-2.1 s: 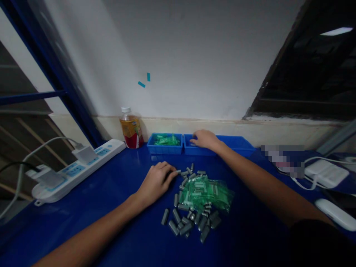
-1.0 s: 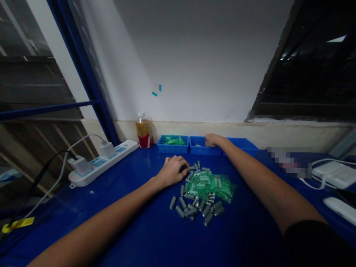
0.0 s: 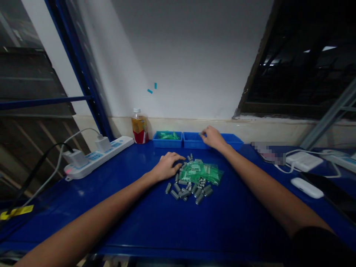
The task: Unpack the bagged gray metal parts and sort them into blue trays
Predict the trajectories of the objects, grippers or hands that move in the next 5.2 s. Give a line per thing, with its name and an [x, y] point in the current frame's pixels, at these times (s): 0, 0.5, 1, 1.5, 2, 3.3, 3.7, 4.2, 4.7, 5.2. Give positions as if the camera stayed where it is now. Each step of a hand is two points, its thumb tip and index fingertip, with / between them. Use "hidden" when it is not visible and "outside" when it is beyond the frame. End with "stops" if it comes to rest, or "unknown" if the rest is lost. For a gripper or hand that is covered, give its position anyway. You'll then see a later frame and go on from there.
short gray metal part: hidden hidden hidden [185, 159] [186, 160] [220, 135] hidden hidden hidden hidden
gray metal cylinder: hidden hidden hidden hidden hidden [187, 157] [190, 155] [196, 161] stops
left hand: [182, 164]/[185, 161] [181, 165]/[184, 162] [177, 164]/[181, 165] [186, 159]/[186, 158] [186, 161]/[189, 161] [188, 158]/[186, 158] [188, 152]/[187, 160] [198, 166]/[201, 160] [195, 159]/[191, 171] [195, 164]/[197, 161]
right hand: [201, 138]/[201, 137] [202, 140]/[203, 136] [188, 156]/[189, 154] [188, 163]/[188, 161] [189, 159]/[191, 162] [218, 136]/[221, 138] [195, 164]/[193, 158] [200, 161]/[201, 168] [197, 166]/[195, 164] [200, 162]/[199, 168]

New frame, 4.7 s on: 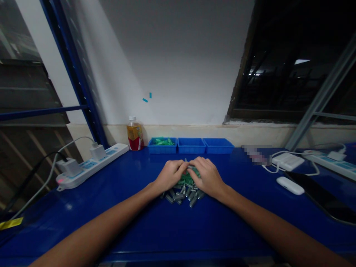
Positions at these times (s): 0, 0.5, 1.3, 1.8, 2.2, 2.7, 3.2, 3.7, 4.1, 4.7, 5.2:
clear bag of green parts: [188, 179] [188, 179] [188, 179] [188, 179] [192, 180] [196, 180] stops
gray metal cylinder: [189, 165] [189, 164] [192, 142] [189, 144] hidden hidden hidden hidden hidden hidden hidden
gray metal cylinder: hidden hidden hidden [182, 155] [183, 157] [187, 156] [186, 153] [190, 145] hidden hidden hidden
left hand: [188, 163]/[185, 175] [188, 167]/[191, 164] [184, 164]/[188, 163] [181, 159]/[184, 157] [181, 155]/[181, 157] [186, 156]/[187, 155] [184, 153]/[185, 156] [186, 163]/[187, 162] [183, 165]/[187, 165] [177, 166]/[189, 165] [182, 169]/[185, 169]
right hand: [190, 170]/[189, 167] [192, 166]/[192, 172] [191, 143]/[193, 142] [188, 145]/[190, 143] [186, 161]/[187, 156] [188, 159]/[189, 159] [186, 156]/[186, 154] [188, 146]/[190, 145] [183, 144]/[185, 143] [198, 164]/[197, 166] [195, 171]/[194, 172]

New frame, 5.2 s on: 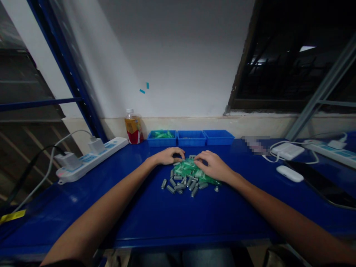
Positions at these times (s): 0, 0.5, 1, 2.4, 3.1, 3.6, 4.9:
gray metal cylinder: hidden [193, 155] [195, 155] [193, 134] [186, 137] hidden hidden
gray metal cylinder: hidden hidden hidden [176, 161] [179, 158] [180, 157] [185, 146]
left hand: [182, 161]/[185, 160] [191, 153]/[190, 158] [193, 159]/[197, 155] [175, 162]/[176, 161] [179, 159]/[178, 159] [179, 160]/[178, 159] [182, 141]/[183, 152]
right hand: [196, 162]/[195, 163] [196, 160]/[194, 154] [198, 155]/[199, 163] [195, 134]/[194, 133] [186, 139]/[186, 138] [185, 138]/[183, 137] [184, 148]/[184, 148]

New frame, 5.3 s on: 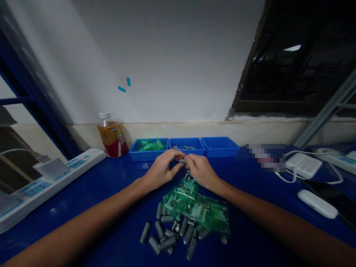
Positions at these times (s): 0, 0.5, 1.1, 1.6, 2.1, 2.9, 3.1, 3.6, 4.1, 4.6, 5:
gray metal cylinder: [182, 161] [180, 161] [178, 147] [179, 142] hidden hidden hidden hidden hidden hidden hidden
gray metal cylinder: hidden hidden hidden hidden hidden [193, 169] [188, 173] [186, 178] [175, 187] [177, 187] [177, 190]
left hand: [182, 165]/[184, 158] [177, 158]/[175, 164] [181, 169]/[181, 173] [181, 171]/[181, 175] [183, 171]/[182, 174] [177, 189]/[176, 189] [174, 187]/[174, 189] [176, 193]/[178, 177] [173, 187]/[173, 190] [177, 195]/[180, 187] [173, 189]/[175, 192]
right hand: [186, 157]/[187, 168] [178, 166]/[178, 164] [178, 149]/[179, 149] [179, 143]/[181, 144] [178, 143]/[180, 141] [194, 171]/[190, 167] [191, 178]/[186, 172] [189, 174]/[186, 170] [179, 196]/[177, 191] [184, 188]/[183, 197] [181, 195]/[180, 196]

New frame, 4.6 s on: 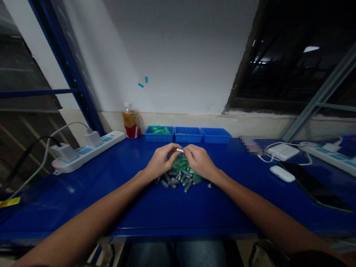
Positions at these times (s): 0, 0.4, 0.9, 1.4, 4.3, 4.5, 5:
left hand: [180, 153]/[182, 151] [177, 150]/[179, 155] [179, 153]/[177, 157] [181, 158]/[181, 153] unknown
right hand: [185, 149]/[184, 157] [183, 153]/[182, 155] [181, 156]/[181, 150] [185, 152]/[184, 159] [194, 136]/[193, 138] [199, 143]/[198, 146] [196, 150]/[195, 153]

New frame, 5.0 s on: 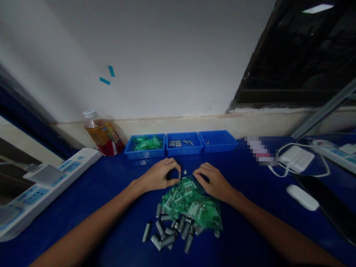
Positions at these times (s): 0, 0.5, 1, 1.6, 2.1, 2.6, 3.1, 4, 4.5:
gray metal cylinder: [180, 175] [182, 171] [185, 147] [175, 144] hidden hidden hidden hidden hidden
short gray metal part: hidden hidden [184, 172] [179, 172] [176, 164] [183, 162] hidden hidden hidden
gray metal cylinder: hidden hidden hidden hidden hidden hidden [168, 173] [184, 179] [182, 182]
left hand: [177, 179]/[182, 173] [178, 169]/[179, 169] [175, 166]/[180, 159] [179, 173]/[184, 174] [177, 167]/[175, 166] [175, 166]/[175, 165] [169, 177]/[168, 177] [181, 188]/[184, 178] [179, 186]/[181, 186]
right hand: [196, 174]/[194, 178] [196, 174]/[192, 170] [185, 149]/[184, 150] [177, 148]/[177, 146] [179, 163]/[176, 162] [188, 161]/[188, 163] [214, 143]/[214, 141] [190, 181]/[188, 188] [187, 187]/[182, 183]

